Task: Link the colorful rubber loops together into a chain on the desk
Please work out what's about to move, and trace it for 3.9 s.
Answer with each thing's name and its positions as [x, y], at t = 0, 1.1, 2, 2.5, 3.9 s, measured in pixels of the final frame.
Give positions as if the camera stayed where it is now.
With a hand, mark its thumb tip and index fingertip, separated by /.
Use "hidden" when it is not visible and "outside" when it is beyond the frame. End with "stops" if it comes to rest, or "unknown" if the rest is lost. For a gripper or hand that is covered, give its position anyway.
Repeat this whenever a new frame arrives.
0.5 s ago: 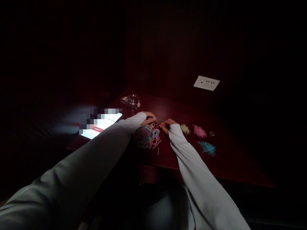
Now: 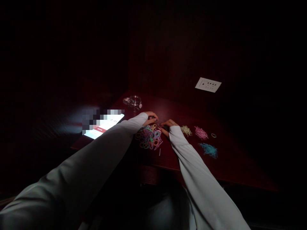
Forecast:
small pink rubber band: [159, 125] [161, 122] [160, 121] [208, 132] hidden
left hand: [156, 120]/[157, 121] [161, 120]/[157, 123] [159, 117]/[156, 122] [159, 116]/[155, 122] [156, 114]/[147, 119]
right hand: [158, 127]/[159, 126] [161, 122]/[160, 123] [161, 121]/[160, 123] [207, 132]/[207, 132] [162, 144]/[162, 141]

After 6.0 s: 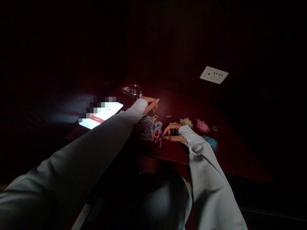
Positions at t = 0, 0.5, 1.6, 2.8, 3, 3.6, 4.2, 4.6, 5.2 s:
small pink rubber band: hidden hidden hidden [161, 130] [167, 114] [166, 114] [165, 114] [184, 111] [205, 125]
left hand: [160, 98]/[155, 110] [159, 98]/[154, 111] [160, 100]/[154, 111] [162, 102]/[155, 112] [167, 112]/[161, 117] [165, 114]/[161, 118] stops
right hand: [164, 137]/[163, 136] [165, 128]/[165, 127] unknown

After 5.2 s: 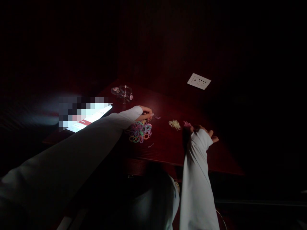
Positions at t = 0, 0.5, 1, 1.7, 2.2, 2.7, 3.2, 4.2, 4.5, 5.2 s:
small pink rubber band: hidden hidden hidden hidden hidden [153, 132] [154, 129] [155, 125] [155, 123] [157, 120]
left hand: [154, 115]/[150, 120] [152, 117]/[149, 120] [153, 115]/[149, 120] [152, 114]/[148, 119] [150, 130]/[151, 125] [147, 129]/[150, 125] [147, 129]/[149, 126] [154, 126]/[151, 125] [154, 123]/[150, 124] [153, 120]/[150, 123]
right hand: [189, 124]/[190, 128] [157, 114]/[155, 118] [164, 113]/[163, 117] [160, 113]/[161, 118] [149, 134]/[153, 130] [153, 133]/[153, 130] [154, 130]/[153, 130] [155, 126]/[155, 125] [154, 125]/[154, 125] [158, 119]/[155, 125]

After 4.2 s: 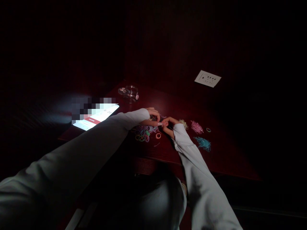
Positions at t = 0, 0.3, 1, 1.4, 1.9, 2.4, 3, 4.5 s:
small pink rubber band: [161, 124] [161, 123] [163, 119] [162, 121] [163, 119] [166, 118] [200, 125] hidden
right hand: [161, 125]/[161, 125] [160, 125]/[160, 124] [164, 118]/[161, 124] [162, 119]/[161, 125] [164, 118]/[163, 121] [167, 117]/[164, 119] [198, 123]/[199, 126] [195, 117]/[194, 120]

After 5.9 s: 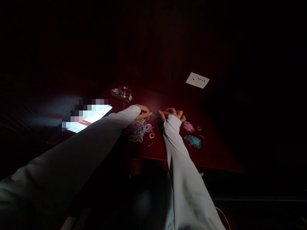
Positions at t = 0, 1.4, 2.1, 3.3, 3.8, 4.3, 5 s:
left hand: [150, 114]/[147, 119] [149, 113]/[154, 117] [150, 113]/[154, 117] unknown
right hand: [161, 108]/[160, 113] [191, 123]/[195, 127] [174, 127]/[174, 126] [174, 127]/[174, 127] [164, 119]/[163, 118] [165, 112]/[163, 112] [151, 124]/[151, 123]

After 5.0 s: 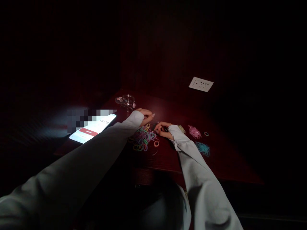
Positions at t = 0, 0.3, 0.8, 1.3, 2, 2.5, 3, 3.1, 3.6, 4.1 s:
small purple rubber band: hidden hidden [157, 135] [157, 136] [159, 133] [161, 124] stops
right hand: [155, 131]/[155, 131] [159, 136]/[157, 133] [159, 136]/[156, 134] [158, 136]/[156, 134] [158, 133]/[158, 132] [162, 124]/[161, 123] [167, 116]/[166, 116] [165, 117]/[164, 118] [153, 131]/[158, 136] [153, 132]/[157, 134]

